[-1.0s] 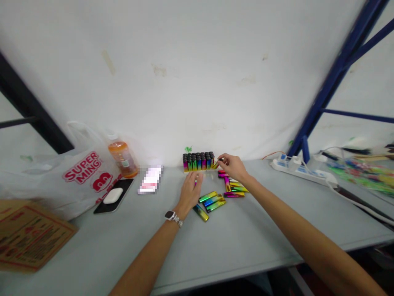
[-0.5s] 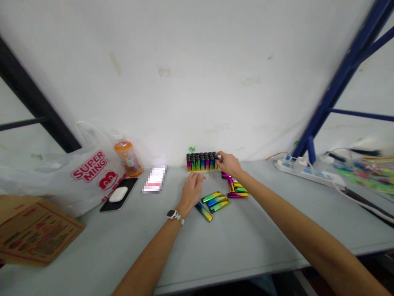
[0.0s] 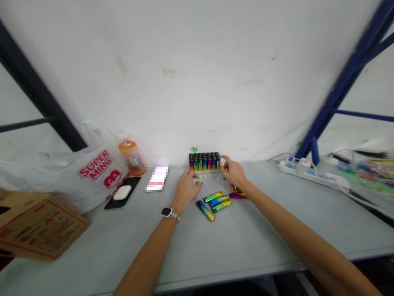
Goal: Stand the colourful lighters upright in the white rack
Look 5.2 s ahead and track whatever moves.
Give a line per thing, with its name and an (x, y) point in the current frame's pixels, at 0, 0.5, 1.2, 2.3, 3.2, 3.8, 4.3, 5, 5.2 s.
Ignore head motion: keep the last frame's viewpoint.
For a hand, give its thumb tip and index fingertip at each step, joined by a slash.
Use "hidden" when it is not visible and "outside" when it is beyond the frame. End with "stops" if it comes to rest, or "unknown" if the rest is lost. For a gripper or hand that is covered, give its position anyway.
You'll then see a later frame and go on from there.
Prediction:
magenta and gold lighter: hidden (202, 184) (204, 183) (204, 183) (206, 182) (212, 182) (235, 166) (222, 157) (222, 157)
left hand: (198, 181)/(198, 179) (204, 185)/(200, 186) (203, 171)/(211, 189) (201, 171)/(209, 190) (206, 172)/(209, 189) (206, 176)/(214, 188) (219, 177)/(220, 177) (217, 179)/(217, 182) (217, 179)/(217, 183)
right hand: (221, 166)/(220, 157) (212, 176)/(212, 180) (213, 180)/(213, 185) (212, 181)/(212, 186) (212, 182)/(212, 186) (212, 184)/(212, 182) (236, 163)/(237, 162) (223, 154)/(222, 152) (224, 155)/(221, 153)

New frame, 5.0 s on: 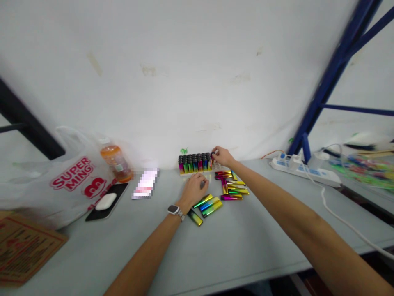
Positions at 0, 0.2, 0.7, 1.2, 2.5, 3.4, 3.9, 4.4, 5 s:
white lighter rack: (200, 171) (200, 171) (200, 171) (200, 171) (187, 174) stops
magenta and gold lighter: (213, 158) (213, 158) (199, 159) stops
pink rainbow lighter: hidden hidden (230, 198) (230, 198) (230, 198) (211, 205) stops
blue and yellow lighter: (195, 217) (195, 217) (195, 217) (195, 217) (197, 221) (172, 201) stops
green and gold lighter: (212, 209) (212, 209) (212, 209) (212, 209) (212, 210) (199, 202) (192, 197) hidden hidden
left hand: (207, 182)/(208, 185) (207, 182)/(207, 186) (205, 182)/(206, 185) (205, 181)/(206, 184) (217, 190)/(215, 183) (196, 181)/(199, 181) (188, 178)/(191, 178) (197, 173)/(201, 174) (194, 172)/(202, 176)
right hand: (214, 155)/(213, 153) (215, 156)/(212, 154) (220, 167)/(222, 158) (216, 171)/(222, 157) (216, 173)/(219, 165) (205, 181)/(202, 178) (203, 180)/(204, 178) (197, 188)/(200, 186) (199, 184)/(200, 186)

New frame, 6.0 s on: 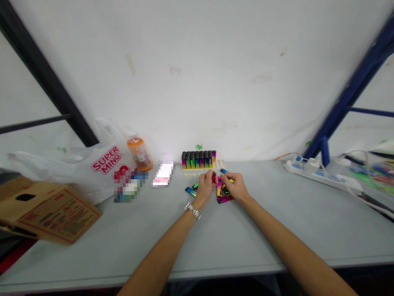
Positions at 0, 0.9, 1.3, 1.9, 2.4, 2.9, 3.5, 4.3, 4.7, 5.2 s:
red and gold lighter: (214, 177) (214, 177) (214, 178) (216, 171) (216, 156) stops
left hand: (213, 167)/(215, 182) (214, 169)/(215, 182) (214, 168)/(215, 182) (208, 166)/(216, 176) (208, 176)/(208, 179) (209, 177)/(208, 180) (210, 177)/(209, 181) (208, 179)/(209, 180) (208, 177)/(208, 178) (215, 170)/(216, 171)
right hand: (221, 176)/(223, 186) (221, 175)/(223, 186) (220, 176)/(222, 183) (218, 169)/(218, 168) (216, 154)/(215, 153) (214, 154)/(213, 152) (215, 153)/(214, 153) (222, 173)/(218, 168) (222, 181)/(221, 178) (214, 177)/(214, 173)

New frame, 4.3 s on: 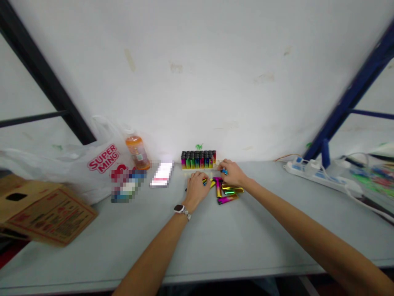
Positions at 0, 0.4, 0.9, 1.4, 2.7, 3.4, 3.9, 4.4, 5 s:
purple and gold lighter: hidden (220, 173) (212, 171) (211, 174) (213, 180) (213, 179) (217, 172) (213, 158) (215, 158)
left hand: (208, 180)/(208, 181) (208, 178)/(208, 179) (215, 171)/(216, 172) (209, 169)/(215, 178) (212, 172)/(215, 186) (206, 167)/(215, 185) (207, 170)/(214, 172) (203, 170)/(210, 177) (204, 170)/(211, 179)
right hand: (222, 174)/(218, 169) (222, 182)/(220, 178) (214, 178)/(214, 174) (223, 175)/(223, 178) (223, 178)/(223, 184) (219, 179)/(217, 176) (221, 166)/(220, 164) (214, 156)/(213, 155) (218, 161)/(215, 153)

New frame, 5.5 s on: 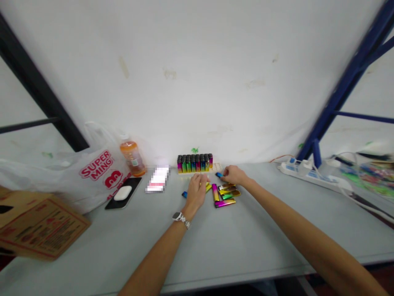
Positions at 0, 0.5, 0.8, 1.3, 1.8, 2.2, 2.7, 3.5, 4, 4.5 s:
blue and gold lighter: (222, 176) (206, 175) (204, 175) (207, 183) (208, 183) (207, 184) (207, 184) (214, 167) (210, 164) (210, 164)
left hand: (205, 175)/(210, 183) (210, 175)/(209, 175) (207, 173)/(210, 177) (206, 171)/(212, 188) (208, 173)/(212, 188) (207, 174)/(210, 189) (206, 176)/(210, 189) (201, 173)/(209, 177) (198, 173)/(207, 181) (198, 172)/(207, 182)
right hand: (222, 179)/(225, 177) (210, 182)/(213, 182) (217, 175)/(217, 181) (218, 175)/(218, 187) (218, 175)/(218, 187) (218, 175)/(217, 187) (217, 179)/(217, 186) (215, 164)/(218, 163) (212, 161)/(212, 159) (215, 163)/(211, 159)

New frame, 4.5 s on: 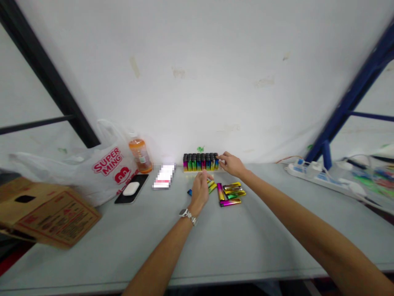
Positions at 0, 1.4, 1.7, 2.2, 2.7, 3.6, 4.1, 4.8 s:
pink rainbow lighter: (230, 201) (223, 191) (221, 179) (210, 176) (213, 181) (213, 182) (214, 183) (218, 190)
left hand: (205, 171)/(213, 180) (212, 176)/(214, 181) (214, 174)/(214, 175) (213, 170)/(212, 172) (218, 178)/(215, 188) (218, 178)/(215, 187) (220, 179)/(215, 188) (211, 174)/(221, 174)
right hand: (220, 162)/(217, 158) (225, 196)/(224, 190) (218, 183)/(222, 185) (224, 180)/(223, 183) (221, 182)/(224, 191) (221, 183)/(224, 193) (221, 184)/(225, 193) (218, 192)/(216, 188)

